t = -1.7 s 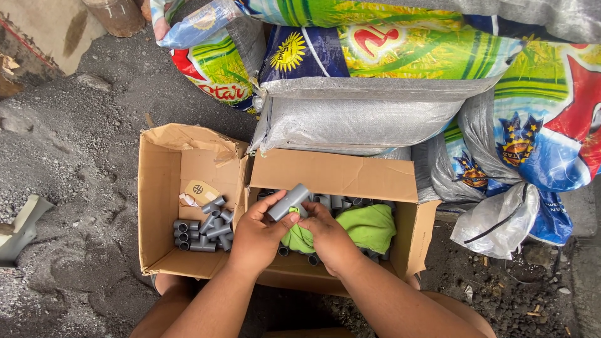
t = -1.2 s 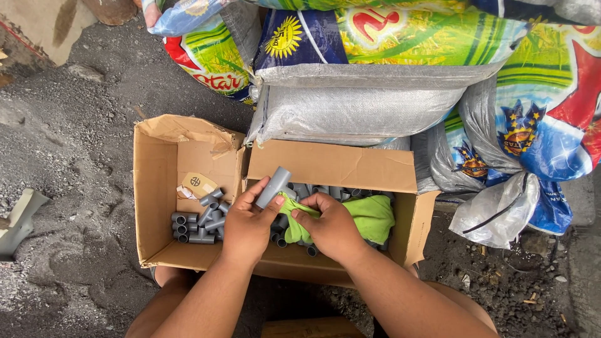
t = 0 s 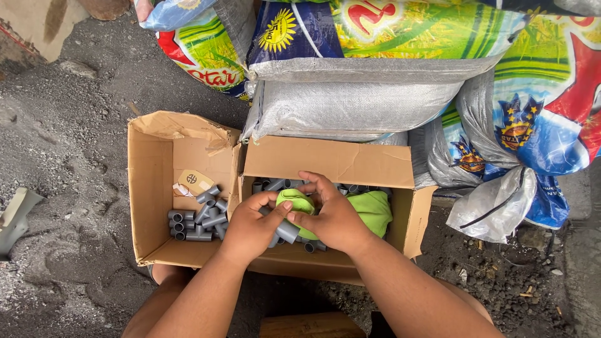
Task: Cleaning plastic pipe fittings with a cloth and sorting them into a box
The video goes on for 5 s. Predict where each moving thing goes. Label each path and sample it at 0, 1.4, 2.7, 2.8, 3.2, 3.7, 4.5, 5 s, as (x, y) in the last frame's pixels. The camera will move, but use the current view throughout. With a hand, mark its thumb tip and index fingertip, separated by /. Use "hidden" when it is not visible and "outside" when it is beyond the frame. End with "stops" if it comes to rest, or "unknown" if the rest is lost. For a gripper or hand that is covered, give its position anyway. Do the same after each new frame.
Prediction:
green cloth: (362, 210) (361, 210) (315, 217) (313, 216) (319, 215) (366, 210) stops
gray plastic tee fitting: (283, 231) (276, 235) (287, 235) (287, 234) (299, 239) (302, 247) (313, 253) (289, 237)
left hand: (287, 203)/(288, 203) (287, 208)/(288, 199) (292, 211)/(293, 208) (290, 208)/(291, 206) (306, 218)/(303, 208) (308, 219)/(308, 218) (316, 229)/(319, 230) (293, 212)/(294, 205)
right hand: (291, 221)/(302, 176) (305, 215)/(295, 212) (306, 216)/(311, 214) (306, 211)/(310, 212) (305, 202)/(310, 208) (292, 205)/(304, 212) (307, 191)/(300, 169) (300, 204)/(294, 193)

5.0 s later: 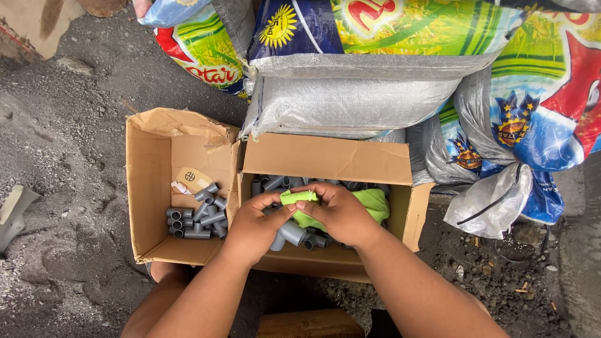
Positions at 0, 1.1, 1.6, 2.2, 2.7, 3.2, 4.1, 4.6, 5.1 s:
gray plastic tee fitting: (288, 233) (277, 191) (286, 194) (286, 195) (288, 197) (289, 196) (285, 202) stops
left hand: (292, 208)/(293, 202) (280, 204)/(269, 185) (292, 204)/(285, 182) (290, 208)/(284, 184) (287, 209)/(287, 188) (286, 208)/(280, 197) (278, 211)/(283, 205) (274, 212)/(282, 207) (292, 205)/(273, 199)
right hand: (299, 200)/(293, 190) (301, 192)/(304, 183) (298, 205)/(293, 191) (310, 190)/(312, 179) (307, 189)/(309, 179) (311, 189)/(315, 178) (305, 196)/(300, 187) (305, 195)/(306, 189) (305, 193)/(307, 184)

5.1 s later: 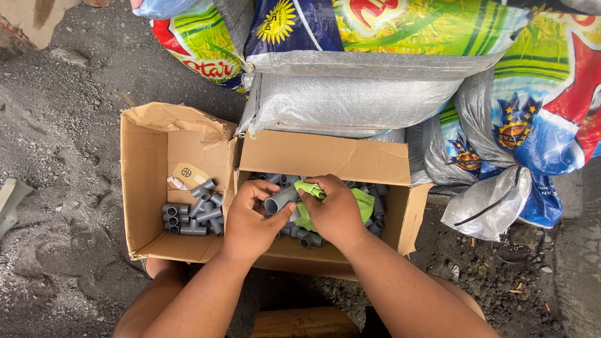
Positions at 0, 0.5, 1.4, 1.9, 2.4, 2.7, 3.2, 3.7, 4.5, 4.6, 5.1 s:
green cloth: (359, 203) (359, 204) (354, 207) (353, 209) (354, 208) (353, 209) (354, 216) (351, 224) (351, 214) stops
left hand: (289, 205)/(270, 199) (278, 197)/(267, 186) (270, 184)/(277, 194) (263, 190)/(280, 202) (258, 190)/(281, 208) (264, 191)/(289, 205) (280, 205)/(290, 190) (283, 212)/(286, 199) (272, 200)/(283, 195) (279, 201)/(289, 196) (275, 187)/(291, 186)
right hand: (303, 193)/(305, 184) (305, 195)/(302, 185) (297, 204)/(304, 196) (293, 215)/(291, 202) (294, 208)/(291, 196) (295, 212)/(295, 201) (295, 232)/(287, 217) (287, 245)/(286, 233) (295, 226)/(293, 209) (291, 229)/(288, 216) (292, 223)/(289, 207)

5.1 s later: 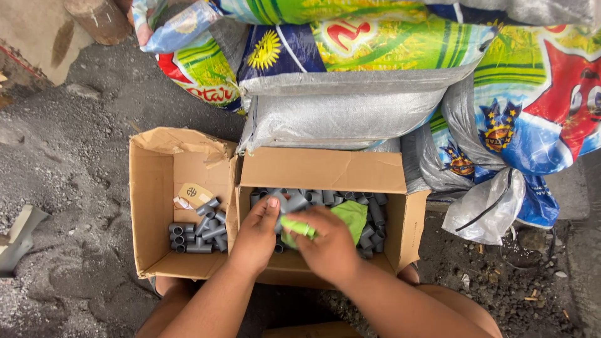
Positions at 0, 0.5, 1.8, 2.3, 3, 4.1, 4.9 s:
green cloth: (347, 218) (344, 225) (339, 227) (319, 229) (341, 226) stops
gray plastic tee fitting: (281, 208) (285, 222) (283, 228) (295, 221) (292, 214) (278, 225) (275, 230)
left hand: (273, 199)/(289, 198) (269, 212)/(281, 200) (275, 208)/(292, 234) (292, 226)/(301, 209) (288, 220)/(297, 209) (283, 234)/(284, 210) (285, 241)/(283, 218)
right hand: (290, 233)/(286, 217) (298, 238)/(291, 225) (293, 246)/(283, 235) (316, 217)/(314, 207) (298, 241)/(295, 231) (301, 219)/(299, 217) (296, 230)/(295, 219)

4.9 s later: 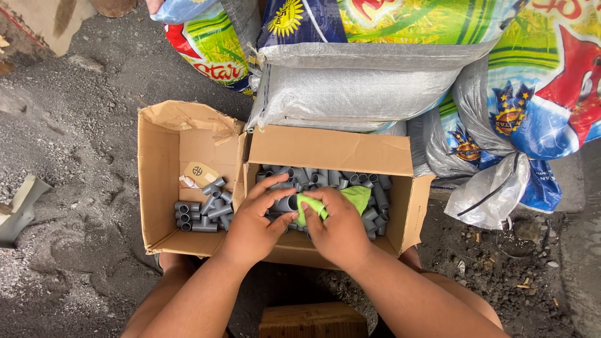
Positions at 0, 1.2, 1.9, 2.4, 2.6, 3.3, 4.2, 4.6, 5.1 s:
green cloth: (349, 199) (349, 202) (354, 199) (355, 197) (326, 200) (348, 202) (351, 202) stops
gray plastic tee fitting: (285, 202) (291, 209) (298, 203) (299, 208) (296, 206) (275, 204) (280, 203) (278, 207) (284, 208)
left hand: (294, 214)/(294, 191) (294, 216)/(304, 195) (301, 211)/(300, 193) (304, 216)/(307, 198) (300, 216)/(300, 197) (289, 206)/(282, 193) (282, 188)/(282, 191) (265, 187)/(273, 191) (272, 183)/(284, 197)
right hand: (306, 204)/(306, 193) (306, 217)/(305, 204) (317, 211)/(318, 203) (318, 204)/(313, 197) (317, 195)/(318, 186) (299, 202)/(297, 194) (304, 206)/(302, 199) (311, 204)/(308, 197) (309, 206)/(309, 197)

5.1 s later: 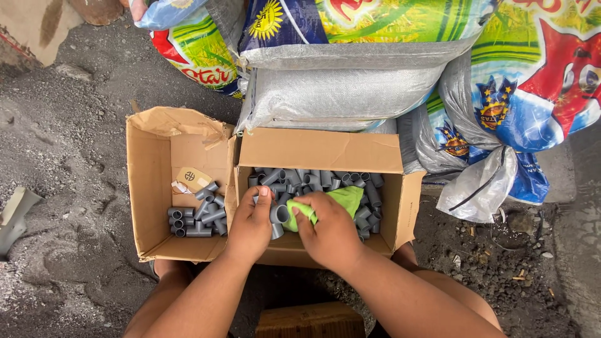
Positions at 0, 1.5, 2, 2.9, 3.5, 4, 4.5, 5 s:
green cloth: (342, 201) (302, 212) (308, 204) (415, 190) (419, 203) (417, 205) (382, 205) (368, 198)
gray plastic tee fitting: (273, 211) (264, 203) (229, 209) hidden hidden hidden hidden hidden
gray plastic tee fitting: hidden hidden hidden hidden hidden hidden (318, 182) (278, 203)
left hand: (260, 187)/(274, 200) (267, 190)/(256, 193) (233, 209)/(225, 212) (279, 208)/(274, 202) (314, 192)/(307, 174) (309, 192)/(305, 183) (307, 183)/(307, 170) (253, 189)/(271, 207)
right hand: (298, 208)/(297, 199) (294, 201)/(294, 198) (317, 177)/(316, 174) (453, 154)/(450, 155) (450, 163)/(439, 171) (444, 167)/(434, 173) (392, 173)/(380, 174) (314, 183)/(305, 177)

